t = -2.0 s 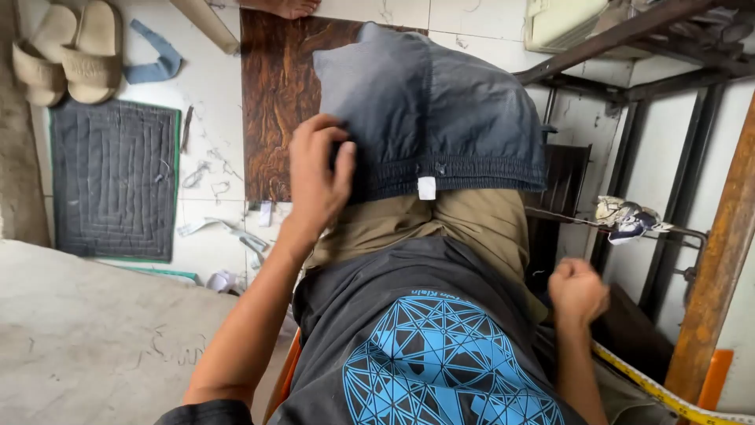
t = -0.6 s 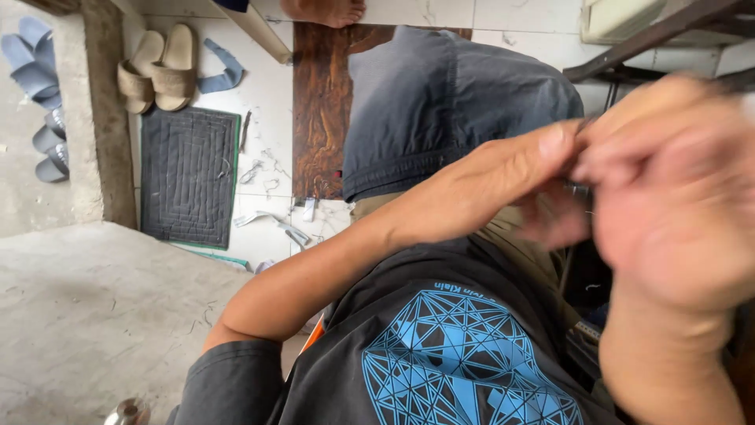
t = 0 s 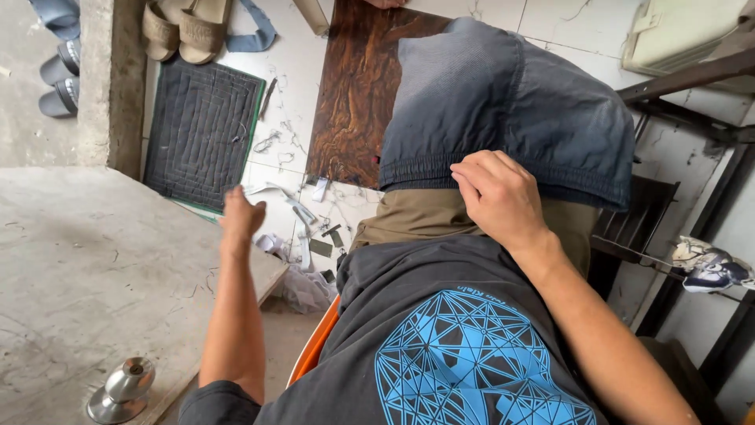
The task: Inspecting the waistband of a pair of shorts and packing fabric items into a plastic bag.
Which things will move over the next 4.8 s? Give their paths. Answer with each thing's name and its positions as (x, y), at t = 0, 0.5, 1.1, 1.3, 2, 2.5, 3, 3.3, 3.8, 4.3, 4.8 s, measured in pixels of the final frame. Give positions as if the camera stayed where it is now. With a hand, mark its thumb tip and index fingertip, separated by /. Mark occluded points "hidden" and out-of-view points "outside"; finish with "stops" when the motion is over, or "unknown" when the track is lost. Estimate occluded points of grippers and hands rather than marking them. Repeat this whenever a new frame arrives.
blue-gray gradient shorts: (507, 112) (507, 112) (507, 112) (496, 114) (477, 120) (477, 120) (497, 119) (505, 113) stops
left hand: (264, 206)/(242, 188) (339, 165)/(333, 130) (400, 197)/(402, 188) (414, 180)/(412, 175) (393, 204)/(405, 185) (436, 238)/(422, 238) (436, 176)/(436, 169) (451, 164)/(454, 161) (497, 161)/(495, 158) (499, 160)/(493, 163) (423, 153)/(425, 153)
right hand: (458, 169)/(455, 169) (447, 178)/(453, 190) (471, 198)/(466, 202) (451, 179)/(452, 180) (439, 251)/(446, 259) (564, 242)/(558, 236) (539, 229)/(524, 205) (510, 165)/(494, 174) (499, 168)/(498, 181) (500, 178)/(500, 186) (499, 167)/(508, 182)

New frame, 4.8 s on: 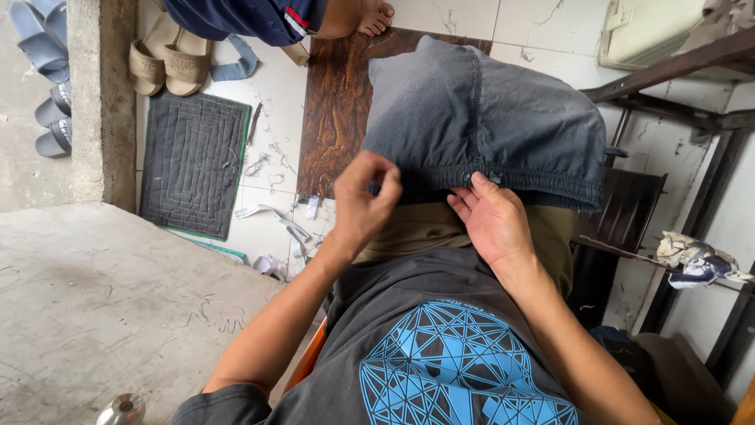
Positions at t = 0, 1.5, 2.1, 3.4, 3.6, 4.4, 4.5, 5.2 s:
blue-gray gradient shorts: (479, 124) (476, 121) (478, 123) (469, 122) (461, 121) (444, 122) (426, 125) (429, 123)
left hand: (394, 170)/(396, 170) (447, 174)/(443, 171) (444, 193)/(444, 196) (280, 228)/(273, 212) (313, 215)/(311, 204) (333, 211)/(333, 204) (343, 198)/(341, 191) (356, 183)/(354, 186)
right hand: (473, 177)/(481, 192) (474, 181)/(476, 197) (468, 185)/(465, 186) (452, 185)/(453, 193) (432, 188)/(433, 194) (449, 172)/(433, 181) (448, 172)/(430, 181) (434, 173)/(427, 200)

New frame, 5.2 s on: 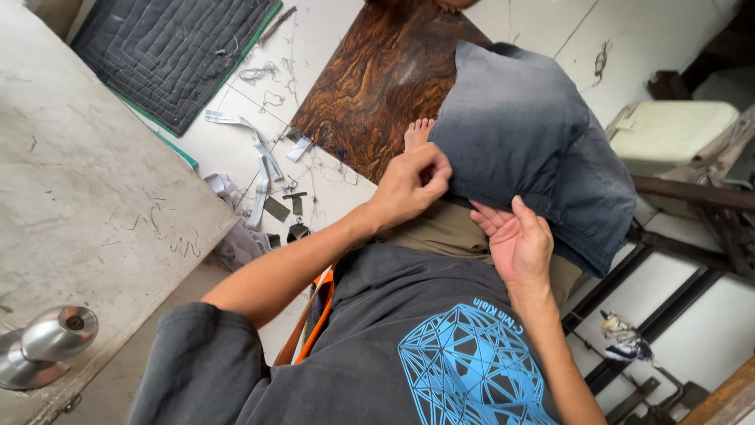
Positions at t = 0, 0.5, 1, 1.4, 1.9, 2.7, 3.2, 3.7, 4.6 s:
blue-gray gradient shorts: (531, 148) (526, 151) (532, 154) (530, 152) (528, 152) (528, 150) (534, 155) (554, 159) (578, 171)
left hand: (451, 172)/(446, 173) (465, 184)/(462, 181) (441, 207)/(450, 211) (431, 185)/(429, 178) (362, 151)/(366, 156) (401, 157)/(391, 175) (439, 196)/(430, 196) (504, 196)/(504, 189) (524, 203)/(532, 189)
right hand: (518, 197)/(503, 218) (520, 198)/(501, 208) (508, 194)/(500, 206) (514, 198)/(495, 194) (515, 203)/(495, 195) (518, 201)/(495, 192) (516, 198)/(495, 200) (510, 203)/(500, 221) (527, 204)/(524, 224)

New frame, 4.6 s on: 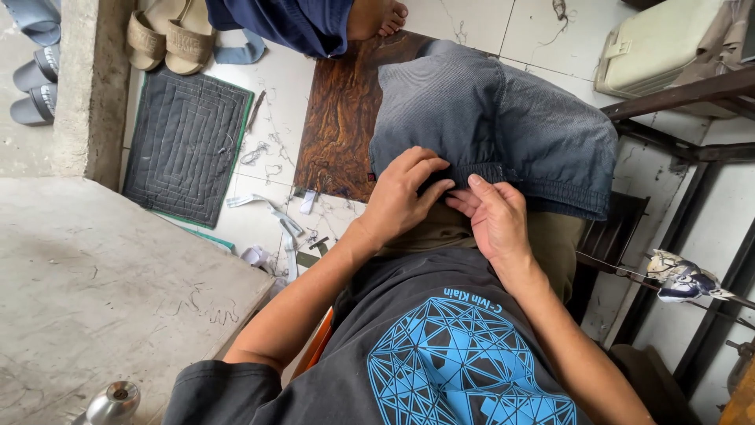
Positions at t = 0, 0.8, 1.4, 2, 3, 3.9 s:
blue-gray gradient shorts: (493, 130) (500, 131) (499, 135) (517, 132) outside (431, 113)
left hand: (449, 179)/(447, 165) (469, 173)/(464, 173) (449, 177)/(448, 175) (439, 155)/(459, 147) unknown
right hand: (472, 178)/(479, 196) (463, 183)/(467, 202) (468, 183)/(473, 199) (525, 164)/(494, 166) outside (465, 185)/(461, 198)

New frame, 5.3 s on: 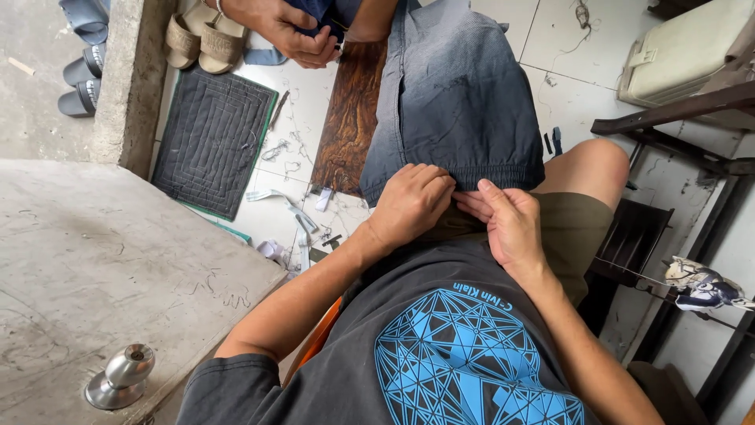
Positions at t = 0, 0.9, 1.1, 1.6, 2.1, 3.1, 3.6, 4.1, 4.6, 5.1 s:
blue-gray gradient shorts: (454, 104) (436, 121) (443, 121) (448, 114) (480, 109) (464, 103) (461, 98) (445, 103) stops
left hand: (454, 187)/(448, 187) (455, 206)/(454, 206) (399, 227)/(398, 223) (355, 257)/(340, 275) (240, 344)/(198, 354) (307, 248)/(302, 251) (300, 208)/(311, 211) (387, 180)/(387, 172) (395, 179)/(390, 179) (345, 179)/(344, 178)
right hand: (480, 180)/(481, 197) (482, 179)/(468, 180) (498, 171)/(492, 173) (511, 168)/(502, 166) (609, 144)/(594, 148) (516, 142)/(503, 166) (469, 147)/(481, 162) (480, 153)/(484, 174) (463, 151)/(468, 170) (466, 152)/(464, 165)

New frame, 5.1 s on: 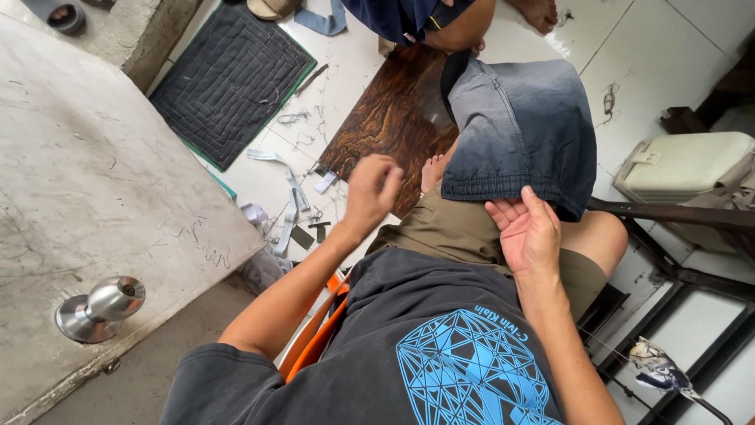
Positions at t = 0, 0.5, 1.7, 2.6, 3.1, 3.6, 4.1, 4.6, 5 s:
blue-gray gradient shorts: (521, 139) (523, 135) (533, 133) (537, 131) (539, 132) (544, 136) (545, 141) (553, 141) (552, 138)
left hand: (399, 172)/(399, 171) (416, 174)/(420, 177) (507, 185)/(503, 183) (505, 183)/(500, 181) (479, 171)/(484, 170) (510, 192)/(515, 175) (527, 171)/(525, 174) (485, 119)/(488, 132) (508, 206)/(528, 176)
right hand: (527, 188)/(522, 199) (520, 191)/(518, 205) (511, 196)/(506, 204) (507, 195)/(502, 201) (507, 194)/(501, 200) (504, 196)/(499, 201) (502, 196)/(497, 201) (507, 199)/(498, 204) (501, 197)/(494, 203)

